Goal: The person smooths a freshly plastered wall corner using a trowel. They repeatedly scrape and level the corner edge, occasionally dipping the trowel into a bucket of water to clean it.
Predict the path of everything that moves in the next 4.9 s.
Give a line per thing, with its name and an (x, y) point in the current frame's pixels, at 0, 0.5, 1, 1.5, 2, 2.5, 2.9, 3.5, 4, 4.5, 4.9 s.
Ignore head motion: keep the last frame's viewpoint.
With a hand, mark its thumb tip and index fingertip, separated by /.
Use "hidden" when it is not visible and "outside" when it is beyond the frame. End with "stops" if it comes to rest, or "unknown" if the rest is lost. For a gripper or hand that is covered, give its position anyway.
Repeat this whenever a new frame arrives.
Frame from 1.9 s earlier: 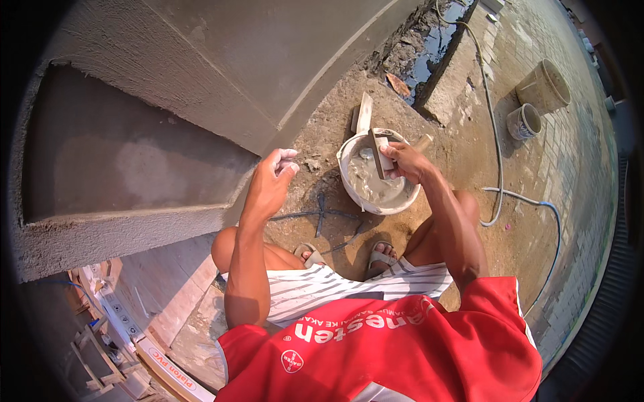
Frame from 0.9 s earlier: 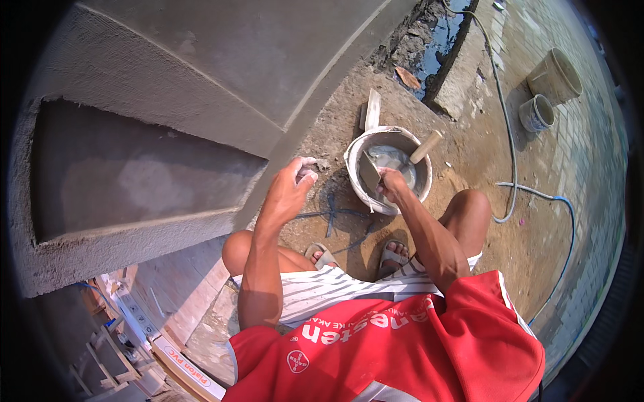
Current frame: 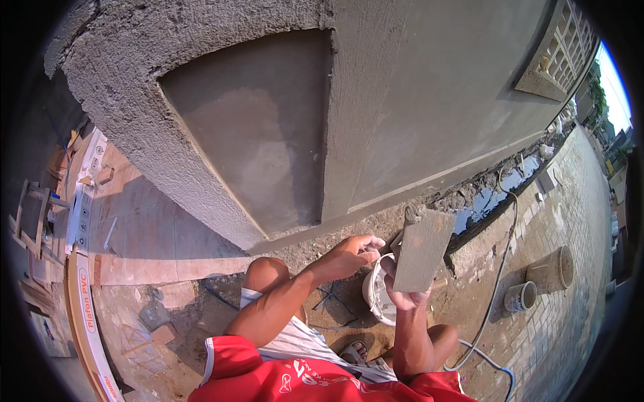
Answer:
small rectangular plastering trowel: (423, 250) (367, 117) (376, 78) (399, 86) (358, 81) (338, 129) (337, 78) (332, 124) (332, 81) (332, 67) (331, 127)
left hand: (378, 256)/(383, 246) (376, 243)/(378, 233) (395, 249)/(398, 237) (390, 247)/(393, 235) (398, 249)/(402, 235) (395, 250)/(398, 237) (394, 250)/(397, 237) (393, 253)/(396, 240) (391, 251)/(393, 235) (393, 253)/(395, 238) (393, 255)/(394, 243)
right hand: (430, 268)/(406, 245) (403, 150)/(387, 114) (412, 96)/(382, 84) (432, 109)/(406, 88) (403, 128)/(356, 79) (360, 169)/(336, 126) (378, 116)/(327, 70) (364, 165)/(325, 120) (372, 117)/(314, 80) (379, 96)/(318, 64) (363, 164)/(322, 126)

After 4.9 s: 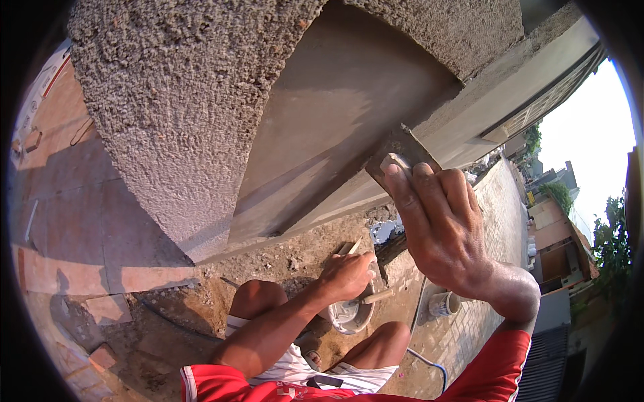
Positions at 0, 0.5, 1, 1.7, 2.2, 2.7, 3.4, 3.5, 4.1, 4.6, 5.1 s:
small rectangular plastering trowel: (401, 163) (348, 203) (427, 163) (424, 180) (382, 166) (412, 141) (435, 128) (388, 165) (433, 123) (426, 130) (347, 208)
left hand: (371, 274)/(369, 262) (366, 271)/(365, 259) (365, 283)/(363, 270) (376, 303)/(381, 290) (383, 301)/(389, 293) (392, 302)/(396, 291) (398, 306)/(402, 293) (397, 305)/(400, 293) (396, 305)/(401, 291) (397, 308)/(400, 294) (390, 298)/(401, 290)
right hand: (419, 206)/(405, 164) (361, 238)/(344, 203) (421, 181)/(431, 161) (437, 203)/(445, 182) (389, 201)/(384, 162) (423, 178)/(417, 132) (440, 166)/(432, 123) (412, 190)/(400, 151) (442, 151)/(438, 112) (437, 159)/(435, 120) (376, 225)/(376, 198)

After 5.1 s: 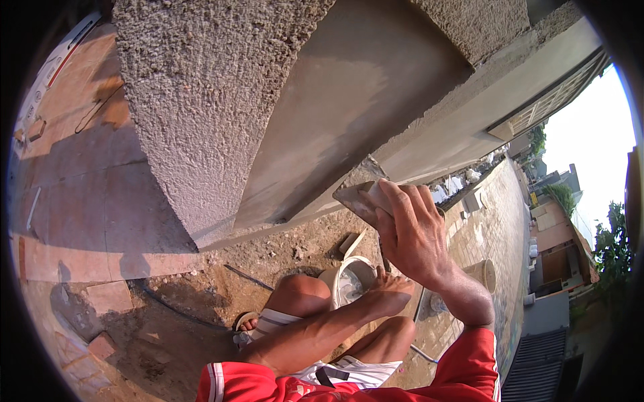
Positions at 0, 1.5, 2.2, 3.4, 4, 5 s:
small rectangular plastering trowel: (365, 195) (377, 164) (394, 190) (404, 164) (425, 181) (402, 213)
left hand: (401, 293)/(411, 285) (396, 319)/(394, 321) (404, 310)/(400, 312) (407, 308)/(403, 312) (400, 314)/(397, 314) (373, 340)/(368, 333)
right hand: (393, 214)/(394, 186) (389, 179)/(390, 168) (409, 206)/(389, 181) (411, 147)/(397, 139) (433, 200)/(444, 179) (413, 220)/(404, 199)

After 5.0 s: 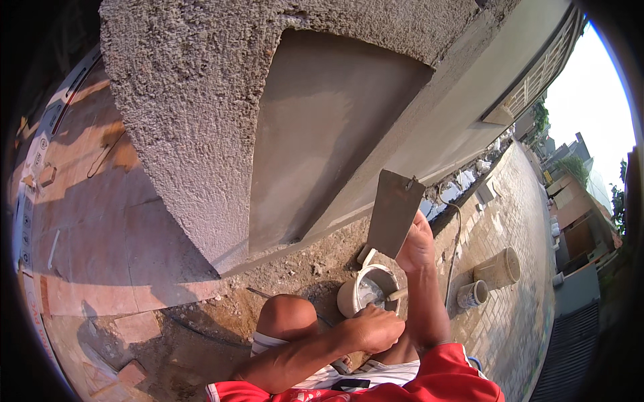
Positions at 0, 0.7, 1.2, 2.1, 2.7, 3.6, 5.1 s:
small rectangular plastering trowel: (394, 213) (434, 101) (424, 132) (403, 142) (388, 152) (453, 131) (428, 130)
left hand: (389, 339)/(384, 333) (380, 325)/(383, 325) (382, 320)/(384, 318) (386, 320)/(387, 319) (386, 320)/(386, 321) (384, 318)/(385, 318) (284, 241)/(282, 203)
right hand: (406, 218)/(396, 199) (428, 116)/(443, 110) (447, 167)/(445, 132) (421, 177)/(410, 135) (416, 167)/(402, 134) (451, 146)/(470, 126) (429, 147)/(444, 132)

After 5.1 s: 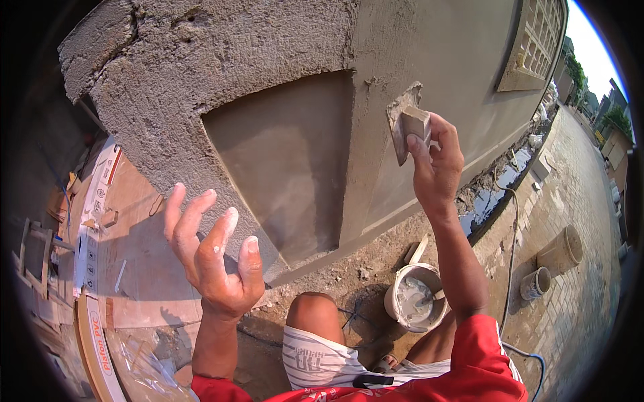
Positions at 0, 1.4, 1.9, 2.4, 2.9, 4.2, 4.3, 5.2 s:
small rectangular plastering trowel: (408, 123) (358, 202) (378, 105) (348, 239) (363, 257) (355, 242) (357, 224) (380, 106)
left hand: (251, 237)/(238, 212) (236, 182)/(220, 152) (235, 180)/(216, 149) (235, 178)/(217, 146) (231, 177)/(216, 147) (238, 177)/(226, 149) stops
right hand: (413, 138)/(425, 119) (370, 212)/(357, 205) (397, 123)/(391, 104) (356, 250)/(347, 241) (365, 257)/(364, 252) (358, 243)/(358, 242) (363, 226)/(363, 225) (405, 116)/(389, 105)

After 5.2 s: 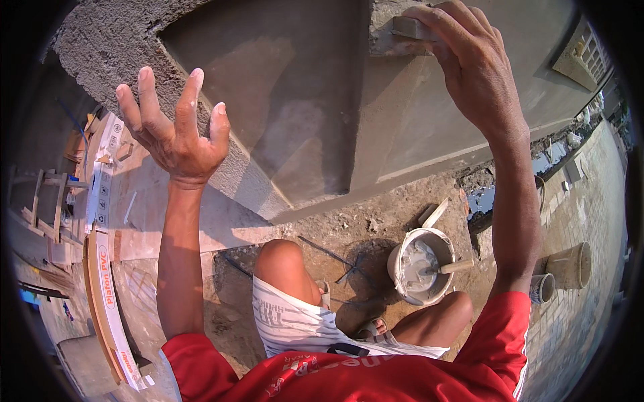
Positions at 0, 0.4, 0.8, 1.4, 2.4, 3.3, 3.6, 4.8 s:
small rectangular plastering trowel: (402, 28) (381, 150) outside (383, 120) (376, 193) (354, 173) (400, 175) (389, 165)
left hand: (215, 103)/(198, 72) (216, 105)/(198, 73) (213, 105)/(193, 73) (210, 106)/(195, 74) (211, 104)/(194, 71) (220, 100)/(203, 69) (226, 98)/(211, 66) (222, 101)/(206, 69)
right hand: (435, 47)/(413, 28) (404, 157)/(388, 139) outside (408, 132)/(388, 117) (385, 197)/(370, 184) (365, 185)/(351, 174) (409, 186)/(404, 174) (385, 179)/(394, 161)

